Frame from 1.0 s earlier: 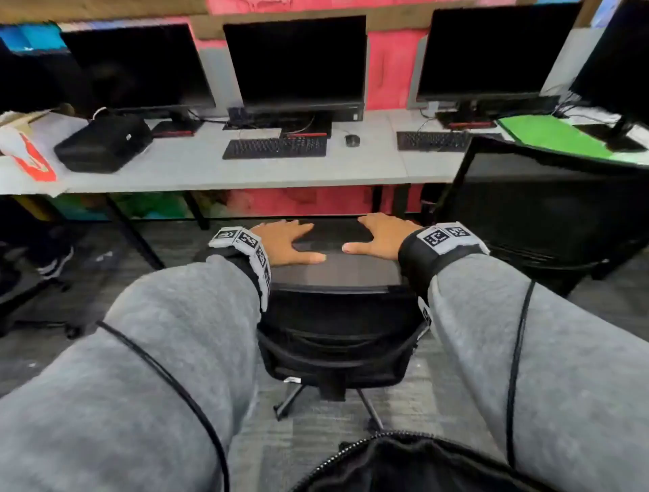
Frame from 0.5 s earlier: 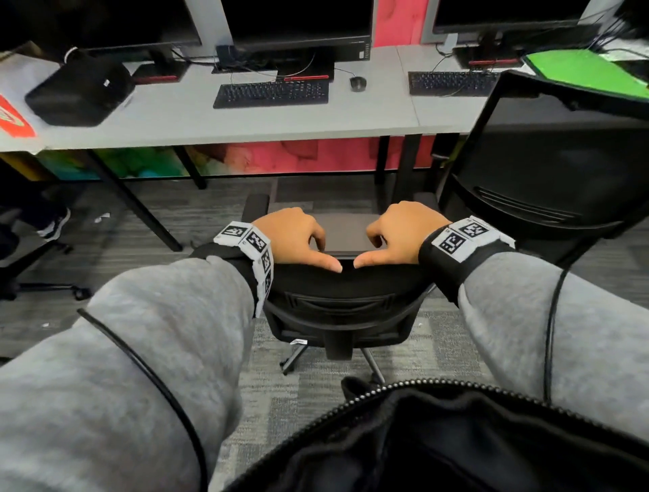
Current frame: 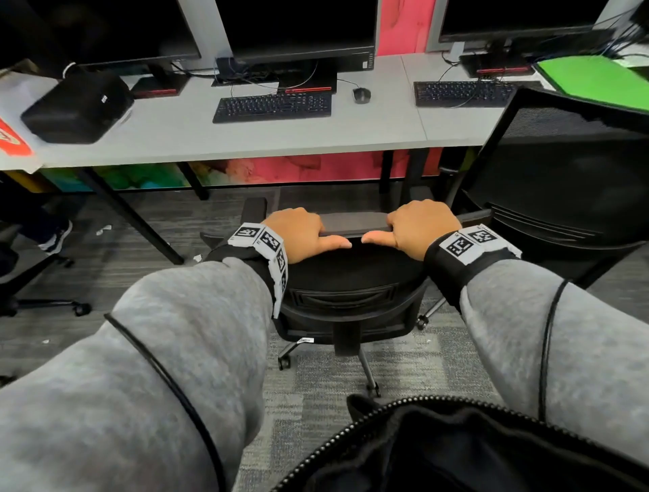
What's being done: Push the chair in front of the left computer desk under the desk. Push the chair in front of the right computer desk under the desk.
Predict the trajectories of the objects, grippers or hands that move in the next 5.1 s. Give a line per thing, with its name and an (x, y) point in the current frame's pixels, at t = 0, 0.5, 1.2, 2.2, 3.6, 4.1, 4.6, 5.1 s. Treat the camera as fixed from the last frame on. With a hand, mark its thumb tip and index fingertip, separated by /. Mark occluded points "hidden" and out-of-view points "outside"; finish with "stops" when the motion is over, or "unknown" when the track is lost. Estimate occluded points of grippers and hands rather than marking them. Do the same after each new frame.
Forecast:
black mesh office chair: (347, 289) (333, 246) (324, 260) (291, 278) (285, 173) (287, 176) (295, 171) (295, 171)
left hand: (351, 245)/(307, 252) (318, 199)/(279, 207) (312, 223)/(268, 231) (269, 227)/(233, 233) (268, 105)/(240, 120) (266, 110)/(249, 109) (331, 153)/(315, 114) (466, 149)/(456, 106)
right hand: (360, 241)/(397, 237) (327, 193)/(365, 196) (317, 222)/(356, 220) (278, 226)/(325, 225) (276, 106)/(304, 106) (287, 110)/(306, 102) (381, 156)/(386, 131) (520, 147)/(521, 130)

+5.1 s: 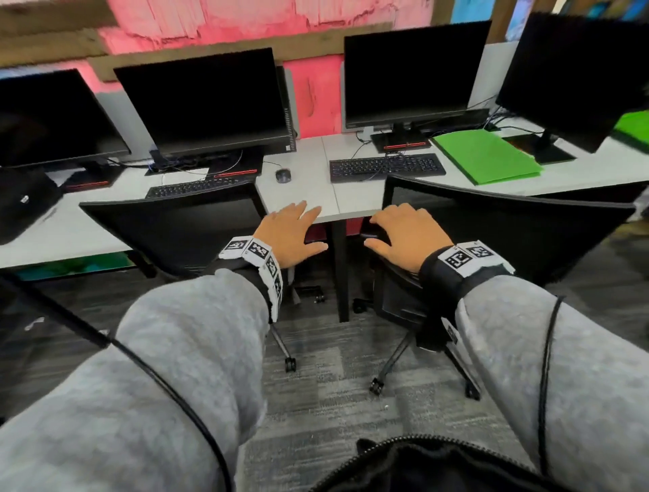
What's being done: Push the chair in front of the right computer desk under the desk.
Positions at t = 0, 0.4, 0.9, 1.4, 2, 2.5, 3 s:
black mesh office chair: (487, 249) (503, 264) (503, 254) (521, 240) (510, 200) (484, 185) (485, 196)
left hand: (324, 243)/(316, 204) (474, 213)/(454, 181) (474, 192)/(438, 194) (495, 195)/(456, 203) (483, 167)/(451, 177) (467, 150)/(429, 159) (465, 154)/(431, 161)
right hand: (364, 240)/(371, 221) (526, 225)/(536, 200) (525, 202)/(546, 208) (546, 191)/(575, 191) (519, 159)/(547, 154) (492, 147)/(512, 147) (504, 148)/(525, 149)

